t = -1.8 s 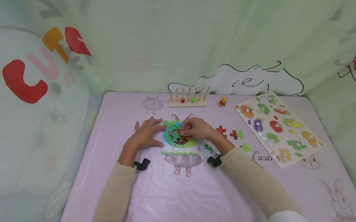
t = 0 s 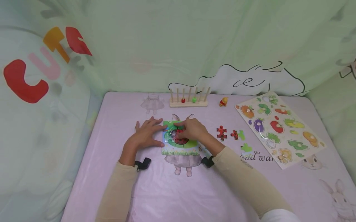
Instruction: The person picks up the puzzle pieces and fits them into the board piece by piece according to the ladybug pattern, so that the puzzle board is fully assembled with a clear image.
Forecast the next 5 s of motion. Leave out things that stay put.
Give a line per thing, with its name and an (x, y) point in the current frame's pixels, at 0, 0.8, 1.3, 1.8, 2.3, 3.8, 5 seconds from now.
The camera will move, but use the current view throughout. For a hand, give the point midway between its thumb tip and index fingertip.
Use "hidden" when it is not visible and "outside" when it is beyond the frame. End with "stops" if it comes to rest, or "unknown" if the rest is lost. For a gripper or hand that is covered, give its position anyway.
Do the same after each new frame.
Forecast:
right hand: (183, 130) (182, 130) (182, 130) (182, 130) (182, 130) (217, 125) (229, 130)

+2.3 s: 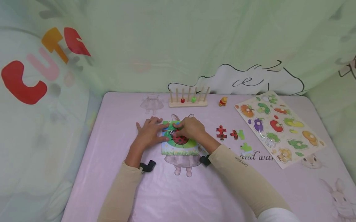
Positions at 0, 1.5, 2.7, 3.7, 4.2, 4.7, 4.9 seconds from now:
red black-spotted puzzle piece: (221, 133) (221, 133) (221, 133) (222, 133) (220, 133) (214, 131) (208, 131)
right hand: (182, 130) (217, 125) (229, 129) (230, 130) (230, 127) (221, 124) (216, 123)

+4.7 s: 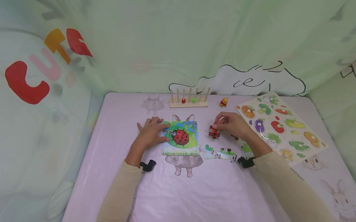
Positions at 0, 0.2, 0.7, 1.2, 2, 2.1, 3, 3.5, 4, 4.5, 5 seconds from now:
red black-spotted puzzle piece: (214, 132) (209, 131) (196, 132) (186, 133) (181, 135) stops
left hand: (177, 131) (177, 131) (178, 131) (177, 132) (178, 131) (178, 131) (178, 131) (183, 129) (184, 128) (185, 131) (186, 133)
right hand: (222, 124) (217, 124) (203, 126) (195, 127) (191, 132) (191, 132) (191, 131) (190, 134) stops

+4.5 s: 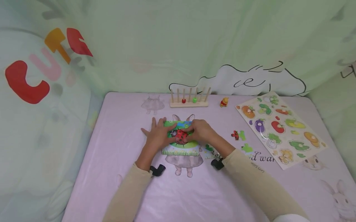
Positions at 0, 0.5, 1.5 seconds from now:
right hand: (191, 135) (191, 134) (205, 129)

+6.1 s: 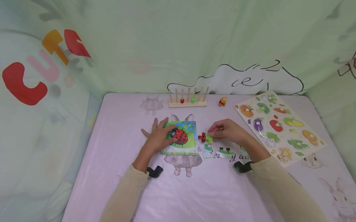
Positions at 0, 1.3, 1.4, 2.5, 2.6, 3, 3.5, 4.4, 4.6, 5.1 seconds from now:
red and light-green puzzle piece: (205, 138) (189, 138) stops
right hand: (217, 133) (202, 133) (202, 133) (201, 131) (201, 128) (200, 130) stops

